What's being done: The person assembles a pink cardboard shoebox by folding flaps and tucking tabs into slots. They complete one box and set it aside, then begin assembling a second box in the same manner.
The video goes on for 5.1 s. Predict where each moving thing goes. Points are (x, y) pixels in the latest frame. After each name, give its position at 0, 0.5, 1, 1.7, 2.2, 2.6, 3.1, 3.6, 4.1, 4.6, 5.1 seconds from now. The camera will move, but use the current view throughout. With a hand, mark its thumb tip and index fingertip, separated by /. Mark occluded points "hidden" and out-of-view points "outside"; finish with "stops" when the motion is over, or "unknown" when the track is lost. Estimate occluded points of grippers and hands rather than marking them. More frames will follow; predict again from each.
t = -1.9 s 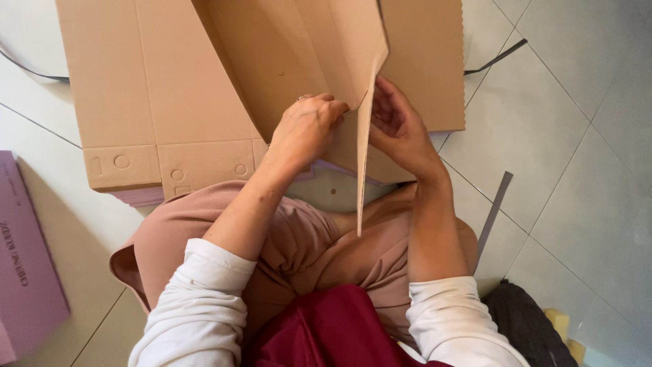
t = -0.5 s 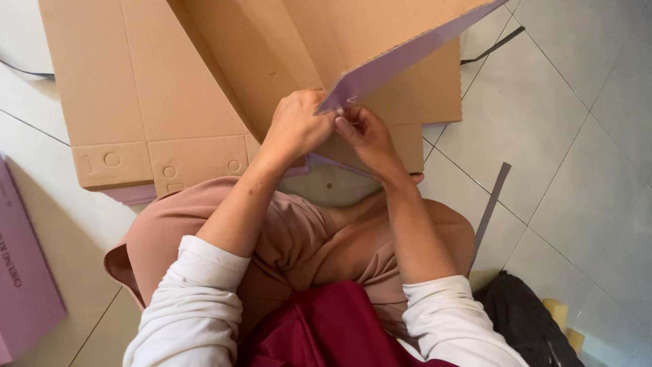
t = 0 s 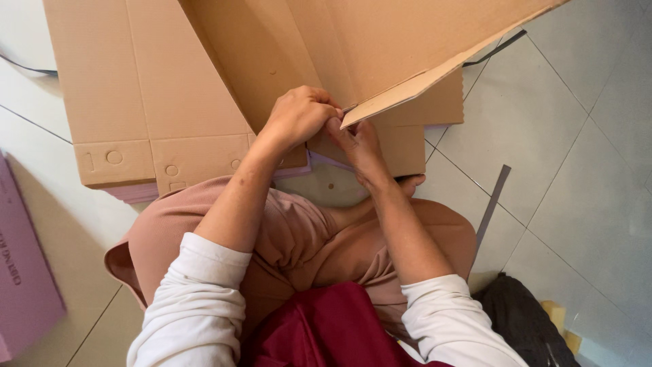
pink cardboard shoebox: (331, 46) (331, 49) (328, 51) (325, 49) (323, 51) (321, 53) (319, 54) stops
left hand: (335, 111)/(335, 112) (341, 107)/(334, 109) (339, 105)/(328, 106) (332, 104)/(324, 107) (329, 98)/(322, 103) (327, 101)/(318, 107) (323, 104)/(320, 111) (323, 103)/(322, 109) (321, 108)/(324, 106) (314, 109)/(324, 107) (313, 110)/(328, 101)
right hand: (329, 121)/(329, 124) (327, 123)/(330, 111) (327, 123)/(330, 109) (331, 127)/(332, 116) (340, 130)/(340, 125) (337, 132)/(336, 130) (336, 136)/(338, 134) (334, 131)/(336, 129) (333, 129)/(335, 124) (330, 128)/(335, 125) (330, 121)/(334, 118)

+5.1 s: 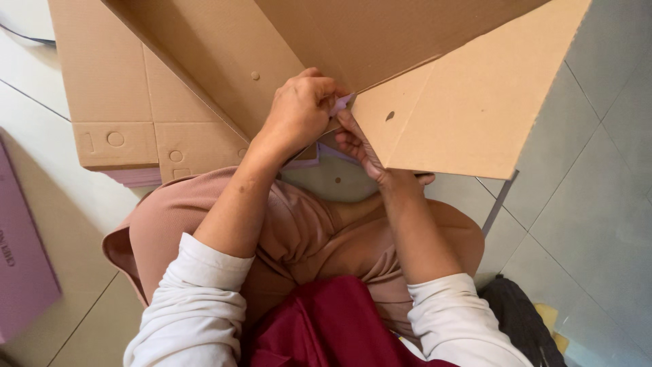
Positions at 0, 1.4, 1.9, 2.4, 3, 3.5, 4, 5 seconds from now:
pink cardboard shoebox: (334, 43) (328, 45) (329, 47) (326, 42) (325, 41) (324, 39) (348, 23) (348, 31)
left hand: (326, 101)/(342, 92) (326, 113)/(330, 108) (325, 110)/(329, 106) (335, 113)/(332, 96) (329, 122)/(332, 117) (324, 124)/(326, 120) (322, 120)/(326, 117) (341, 119)/(340, 116)
right hand: (343, 114)/(347, 110) (349, 117)/(353, 90) (362, 127)/(358, 97) (340, 122)/(338, 113) (347, 113)/(351, 105) (338, 114)/(341, 108) (366, 126)/(369, 114) (367, 85)/(369, 102)

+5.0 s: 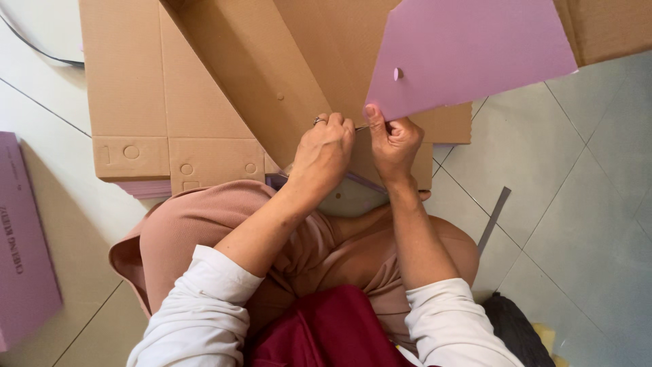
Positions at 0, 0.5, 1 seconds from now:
pink cardboard shoebox: (351, 59) (384, 62) (409, 62)
left hand: (344, 137)/(343, 135) (325, 96)/(304, 51) (211, 58)/outside
right hand: (369, 107)/(371, 123) (418, 92)/(425, 87) (475, 94)/(493, 78)

